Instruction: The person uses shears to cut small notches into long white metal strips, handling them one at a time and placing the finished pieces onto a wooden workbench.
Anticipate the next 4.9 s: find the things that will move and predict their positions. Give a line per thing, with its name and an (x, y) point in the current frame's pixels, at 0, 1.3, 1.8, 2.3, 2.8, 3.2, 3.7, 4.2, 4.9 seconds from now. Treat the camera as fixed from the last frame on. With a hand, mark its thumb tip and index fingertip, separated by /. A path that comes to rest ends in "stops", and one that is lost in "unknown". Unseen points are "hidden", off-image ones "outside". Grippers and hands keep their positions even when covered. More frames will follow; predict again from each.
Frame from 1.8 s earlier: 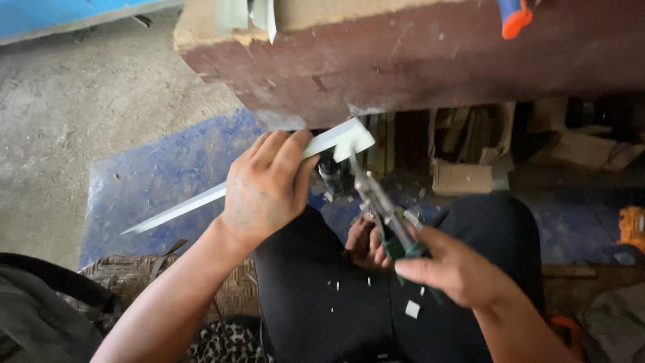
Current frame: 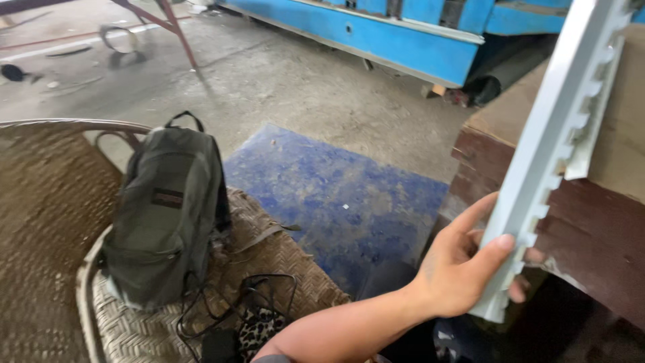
white notched metal strip: (552, 131) (591, 235) (593, 239) (599, 239) (606, 245) (605, 244) (608, 243) (614, 251) (608, 250)
left hand: (507, 244)/(503, 195) (596, 264)/(578, 211) (593, 270)/(572, 210) (597, 269)/(581, 217) (602, 283)/(589, 228) (602, 280)/(588, 226) (612, 266)/(605, 208) (617, 281)/(608, 209) (612, 292)/(592, 214)

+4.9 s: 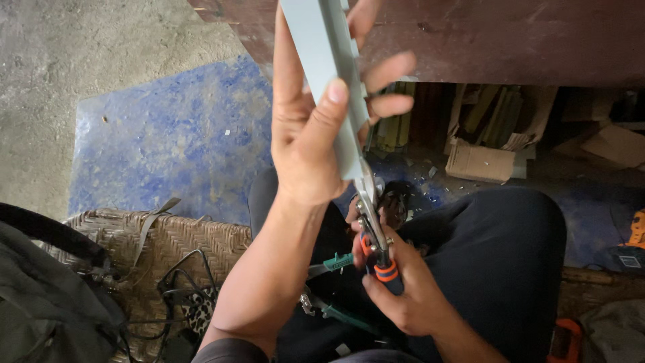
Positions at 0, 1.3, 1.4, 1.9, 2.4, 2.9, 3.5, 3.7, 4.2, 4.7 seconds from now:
white notched metal strip: (319, 35) (324, 45) (322, 45) outside (172, 31) (177, 106) (188, 131) (188, 131) (141, 68) (148, 78)
orange and blue handled snips: (374, 232) (373, 232) (372, 232) (374, 224) (386, 218) (382, 209) (380, 210) (372, 206) (362, 233) (359, 237)
left hand: (342, 86)/(289, 1) (356, 104)/(310, 20) (355, 103)/(309, 20) (307, 37)/outside (312, 74)/(269, 48) (307, 110)/(267, 96) (311, 125)/(266, 111) (309, 124)/(264, 110) (213, 97)/(218, 80) (206, 100)/(217, 79)
right hand: (367, 277)/(358, 233) (362, 277)/(354, 235) (362, 278)/(353, 234) (372, 278)/(354, 234) (374, 279)/(360, 229) (371, 271)/(362, 204) (365, 265)/(356, 211) (350, 253)/(347, 226) (355, 288)/(347, 244) (354, 291)/(343, 247)

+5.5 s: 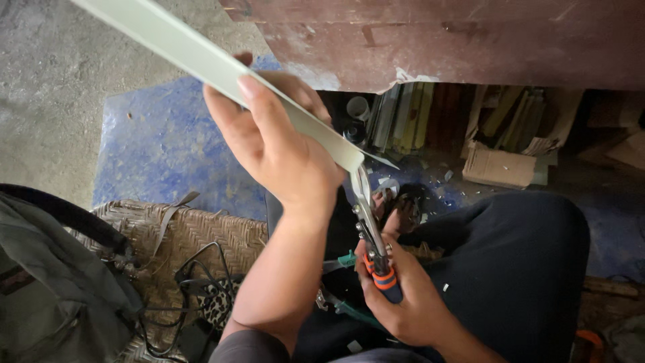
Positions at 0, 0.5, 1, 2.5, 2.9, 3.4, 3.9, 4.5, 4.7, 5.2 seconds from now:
white notched metal strip: (202, 58) (371, 43) (382, 42) outside outside outside outside outside stops
orange and blue handled snips: (372, 234) (351, 258) (350, 259) (403, 198) (428, 181) (426, 182) (428, 186) (403, 187) (408, 187) (415, 179)
left hand: (241, 82)/(249, 68) (348, 51)/(359, 27) (365, 63)/(377, 34) (345, 79)/(353, 82) outside outside outside outside outside outside
right hand: (364, 287)/(358, 253) (368, 305)/(353, 253) (367, 299)/(351, 258) (385, 195)/(392, 173) (390, 194)/(397, 177) (391, 191)/(396, 177) (387, 193)/(390, 183) (376, 207)/(376, 200) (376, 212)/(376, 205) (373, 211)/(373, 207)

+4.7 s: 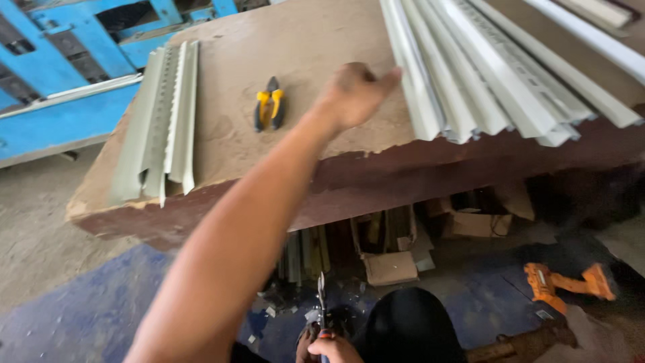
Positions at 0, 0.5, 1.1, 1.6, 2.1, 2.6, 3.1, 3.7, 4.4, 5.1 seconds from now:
white notched metal strip: (416, 63) (416, 63) (424, 51) (423, 54) (420, 52) (397, 36) (135, 239) (58, 356) (72, 320) (122, 304)
green-handled tin snips: outside outside outside outside outside outside outside outside (312, 321) (307, 348)
orange and blue handled snips: (324, 318) (327, 308) (320, 312) (320, 310) (324, 307) (323, 312) (300, 251) (197, 264) (197, 264) hidden
left hand: (399, 70)/(373, 100) (442, 81)/(424, 63) (447, 96)/(434, 88) (434, 72)/(414, 70) (419, 63)/(410, 71) (401, 21)/(404, 39) (127, 217)/(155, 181) (45, 340)/(21, 317) (139, 309)/(129, 282) (182, 320)/(209, 298)
right hand: (310, 345)/(310, 336) (306, 346)/(306, 340) (299, 354)/(303, 349) (300, 355)/(302, 350) (303, 353)/(304, 343) (313, 339)/(311, 336) (316, 284)/(363, 194) (260, 332)/(257, 306) outside/(292, 321) outside

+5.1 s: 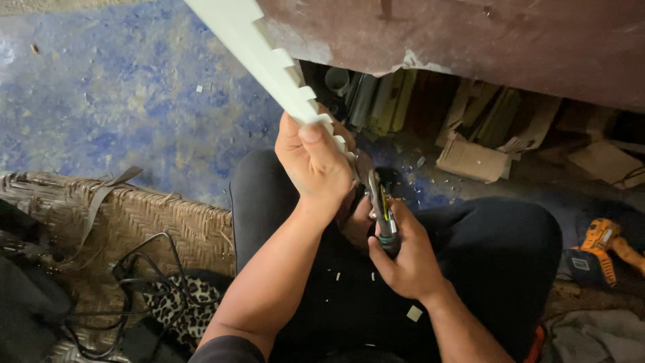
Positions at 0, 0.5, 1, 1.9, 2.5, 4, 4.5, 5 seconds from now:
white notched metal strip: (257, 55) (261, 71) (265, 73) (249, 71) (252, 71) (261, 69) (268, 67) (273, 64)
left hand: (312, 125)/(327, 110) (315, 138)/(329, 125) (320, 137)/(328, 116) (317, 136)/(325, 123) (319, 137)/(325, 121) (318, 130)/(328, 117) (317, 126)/(327, 114) (341, 137)/(342, 128)

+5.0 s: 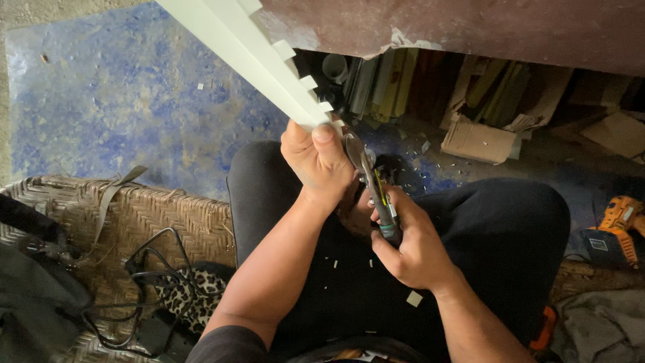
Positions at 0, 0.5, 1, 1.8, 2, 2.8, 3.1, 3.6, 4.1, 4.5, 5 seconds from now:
white notched metal strip: (252, 55) (253, 54) (253, 54) (227, 53) (233, 56) (250, 58) (242, 58) (262, 54) (264, 53) (229, 53) (244, 57)
left hand: (325, 127)/(331, 117) (326, 126)/(333, 119) (325, 125)/(333, 123) (279, 102)/(296, 90) (288, 110)/(302, 98) (303, 115)/(315, 100) (303, 115)/(311, 99) (326, 121)/(329, 105) (322, 117)/(328, 101) (282, 96)/(298, 87) (303, 116)/(311, 96)
right hand: (375, 236)/(374, 213) (374, 232)/(370, 209) (372, 232)/(371, 211) (368, 221)/(365, 207) (372, 229)/(369, 209) (371, 221)/(368, 203) (373, 228)/(369, 206) (373, 233)/(371, 211) (371, 221)/(372, 207) (368, 219)/(365, 203) (371, 232)/(366, 206)

